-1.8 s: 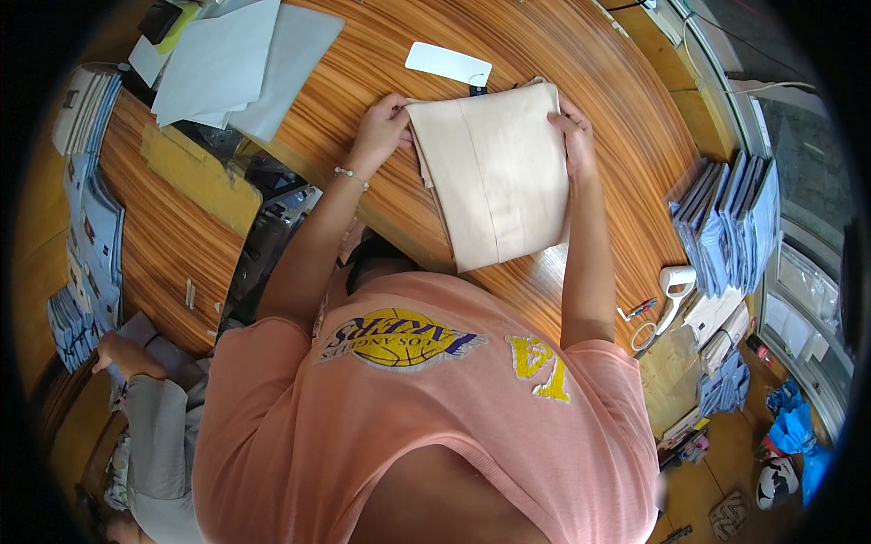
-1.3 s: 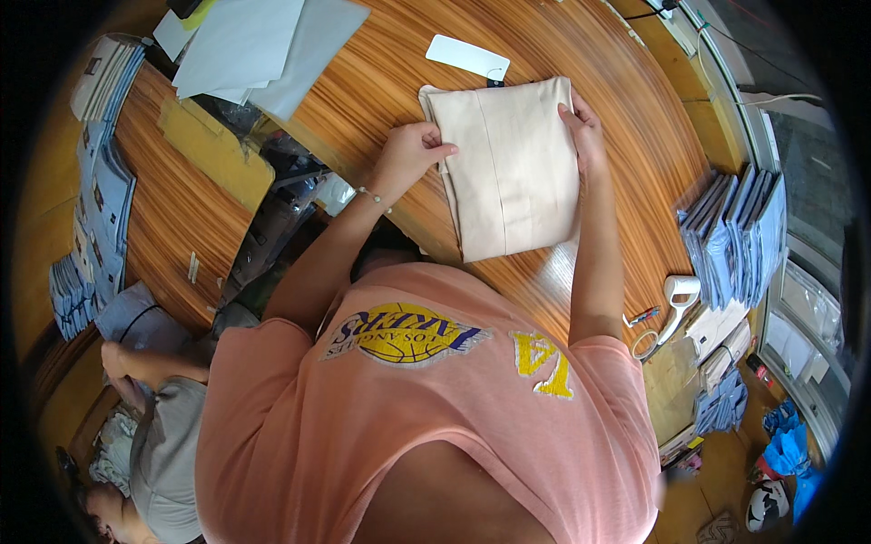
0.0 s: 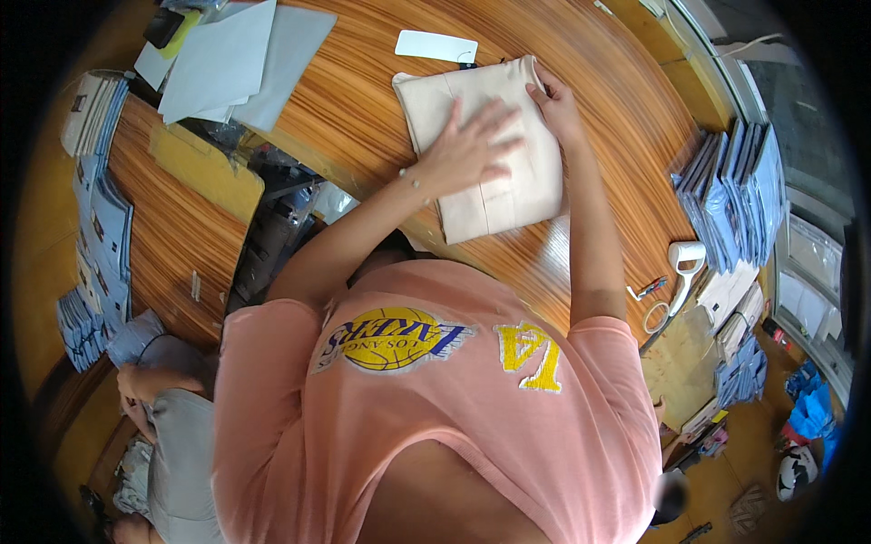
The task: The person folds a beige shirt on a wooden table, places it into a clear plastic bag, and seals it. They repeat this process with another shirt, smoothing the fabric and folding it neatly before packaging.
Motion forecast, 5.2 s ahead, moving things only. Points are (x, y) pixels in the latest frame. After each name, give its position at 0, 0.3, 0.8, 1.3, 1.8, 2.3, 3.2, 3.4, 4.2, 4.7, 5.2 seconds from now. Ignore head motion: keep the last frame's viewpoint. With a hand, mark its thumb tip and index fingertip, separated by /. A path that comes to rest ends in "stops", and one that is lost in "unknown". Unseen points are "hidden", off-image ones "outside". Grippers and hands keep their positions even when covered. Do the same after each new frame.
folded beige shirt with tag: (486, 147) (479, 146) (519, 121) (490, 192) (490, 185) (494, 194) stops
small thread snips: (651, 288) (651, 288) (651, 288) (651, 288) (651, 288) (658, 287) (569, 242) (521, 218) (512, 200) (516, 195) (506, 193)
left hand: (499, 155)/(502, 112) (416, 99)/(394, 89) (464, 47)/(466, 40) (386, 205)/(402, 219) (397, 213)/(393, 208) (497, 192)/(494, 180) (495, 184)/(490, 177) (495, 182)/(491, 179) (492, 177)/(487, 176) (479, 183)/(476, 178) (464, 171)/(472, 162)
right hand: (526, 84)/(530, 65) (530, 80)/(546, 67) (611, 88)/(610, 82) (489, 299)/(491, 275) (484, 281)/(489, 279) (631, 275)/(644, 279) (562, 232)/(574, 230) (510, 222)/(528, 216) (503, 200)/(518, 198) (510, 197)/(527, 195) (491, 192)/(512, 189)

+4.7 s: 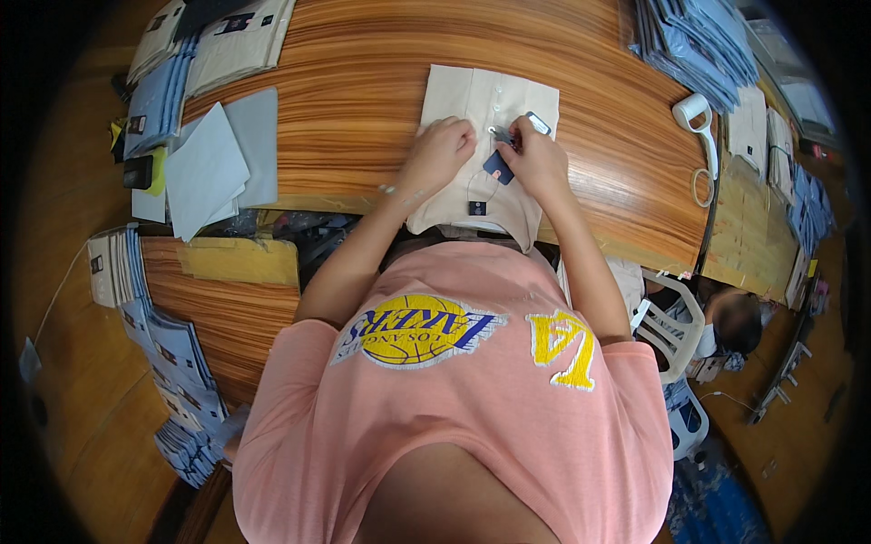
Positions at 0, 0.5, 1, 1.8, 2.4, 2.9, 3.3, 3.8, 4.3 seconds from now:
small thread snips: (505, 137) (491, 139) (483, 144) (485, 128) (455, 152) (487, 149) (489, 143) stops
left hand: (469, 146)/(465, 144) (453, 146)/(455, 134) (452, 137)/(447, 136) (466, 126)/(464, 120) (456, 125)/(452, 126) (466, 137)/(465, 128) (475, 128)/(473, 124) stops
right hand: (504, 145)/(518, 135) (484, 147)/(499, 136) (479, 153)/(493, 139) (481, 139)/(495, 124) (463, 163)/(465, 138) (488, 160)/(495, 148) (482, 153)/(499, 143) (474, 150)/(490, 144) (483, 146)/(494, 138)

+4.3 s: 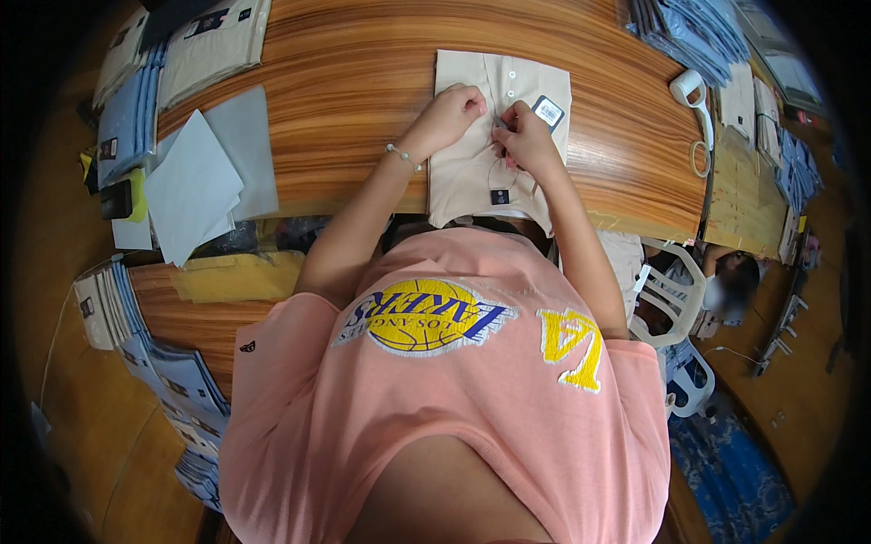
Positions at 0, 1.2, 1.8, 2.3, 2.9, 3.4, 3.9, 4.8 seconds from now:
small thread snips: (504, 126) (636, 153) stops
clear plastic bag: hidden hidden hidden (238, 148) (241, 152) (332, 150) (472, 25) (509, 16)
white paper sheets: (192, 186) (192, 186) (192, 186) (180, 206) (184, 192) stops
left hand: (485, 110)/(480, 111) (429, 198)/(421, 186) (494, 226)/(523, 212) (255, 156)/(236, 150) (251, 175)/(254, 177) (287, 107)/(326, 112) outside (440, 30)/(443, 28)
right hand: (495, 132)/(505, 123) (546, 198)/(551, 194) (539, 117)/(551, 100) (458, 95)/(455, 75) (268, 174)/(256, 165) (307, 148)/(278, 61) (519, 26)/(513, 27) (572, 47)/(562, 47)

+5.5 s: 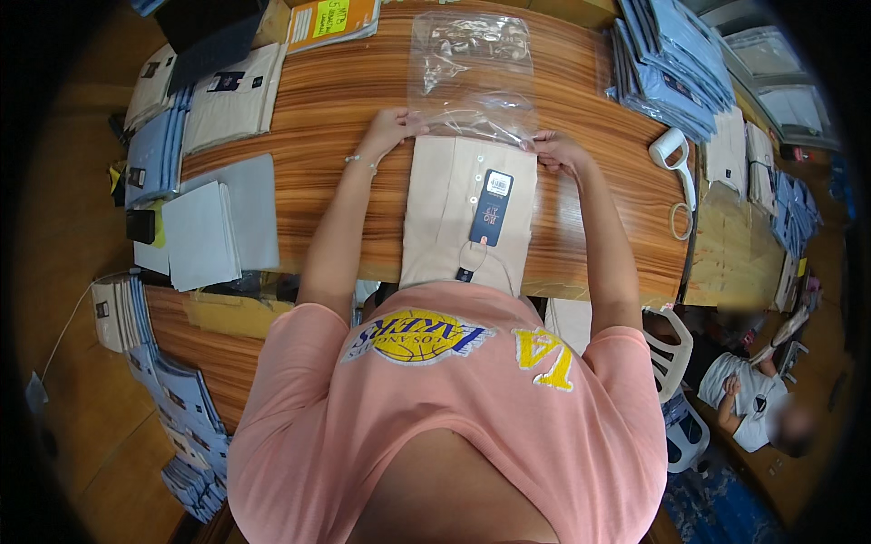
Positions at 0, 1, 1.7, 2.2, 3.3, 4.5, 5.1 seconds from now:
clear plastic bag: (471, 82) (470, 129) (471, 131) (471, 131) (472, 141) (465, 144) (462, 192)
left hand: (427, 130)/(425, 121) (415, 197)/(418, 180) (416, 200)/(418, 182) (415, 201)/(418, 180) (415, 198)/(419, 182) (414, 210)/(419, 193) (408, 245)/(411, 234)
right hand: (522, 143)/(526, 145) (522, 239)/(528, 204) (498, 253)/(499, 213) (494, 242)/(509, 201) (487, 247)/(491, 232) (531, 229)/(529, 226) (519, 236)/(521, 232)

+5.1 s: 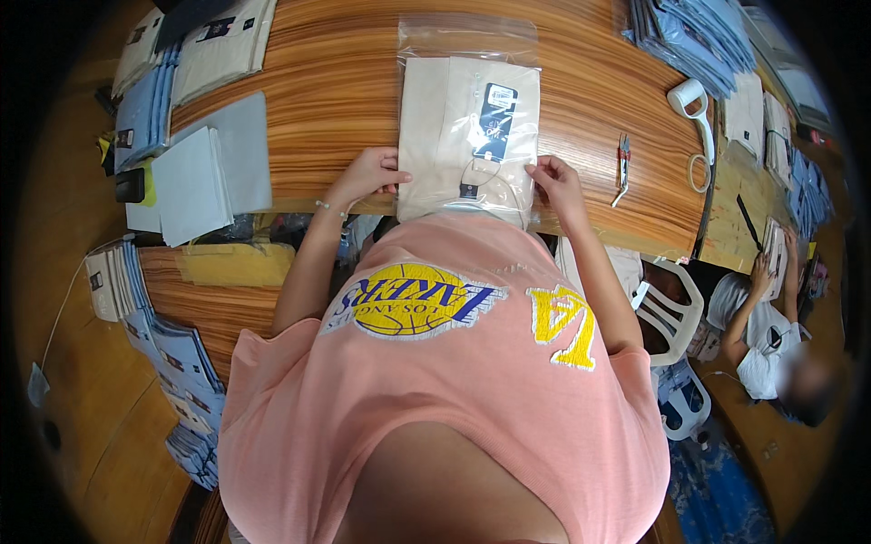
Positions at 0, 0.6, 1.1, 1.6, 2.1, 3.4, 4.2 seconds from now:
folded beige shirt with tag: (468, 140) (465, 140) (474, 81) (497, 64) (496, 55) (483, 59) (484, 52)
clear plastic bag: (468, 120) (466, 136) (474, 92) (490, 69) (489, 62) (484, 74) (480, 69)
left hand: (410, 178)/(414, 167) (406, 194)/(404, 192) (415, 142)/(405, 120) (459, 132)/(438, 77) (496, 155)/(521, 167) (484, 166)/(492, 142) (504, 152)/(488, 118)
right hand: (530, 170)/(532, 167) (515, 201)/(519, 184) (525, 147)/(526, 135) (505, 159)/(495, 114) (540, 110)/(543, 89) (495, 118)/(487, 96) (492, 105)/(482, 84)

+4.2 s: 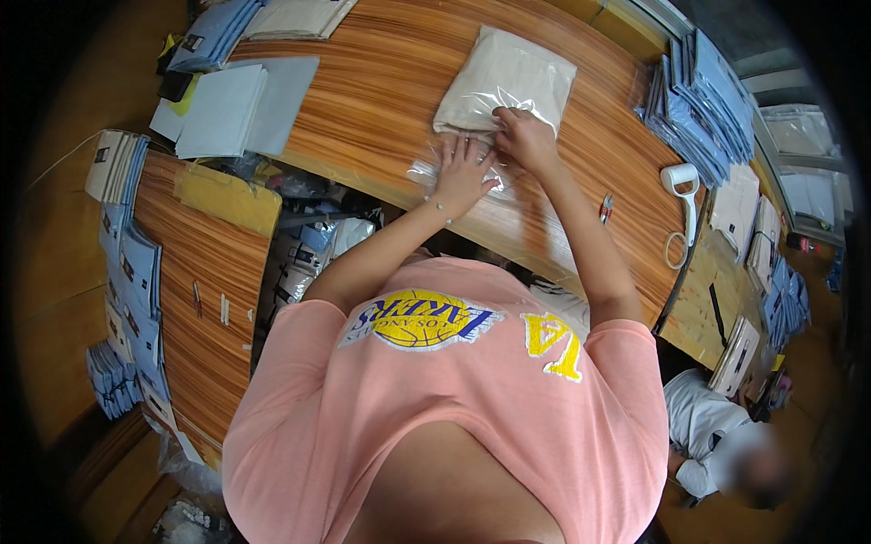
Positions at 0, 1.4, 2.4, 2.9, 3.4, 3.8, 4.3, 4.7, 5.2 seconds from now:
folded beige shirt with tag: (508, 86) (498, 94) (498, 94) (499, 93) (502, 94) (503, 95) (501, 94) (504, 92) (515, 68)
clear plastic bag: (501, 103) (495, 119) (492, 115) (502, 97) (504, 98) (505, 98) (502, 97) (505, 96) (514, 78)
left hand: (497, 182)/(493, 149) (427, 161)/(435, 156) (421, 148)/(426, 138) (439, 91)/(437, 98) (447, 87)/(439, 95) (449, 90)/(440, 88) (446, 96)/(451, 79) (436, 123)/(446, 87) (495, 7)/outside
right hand: (500, 135)/(497, 116) (434, 199)/(438, 198) (514, 193)/(521, 183) (547, 141)/(541, 147) (548, 138)/(548, 140) (543, 138)/(550, 141) (541, 142)/(551, 127) (515, 166)/(528, 146) (578, 56)/(592, 46)

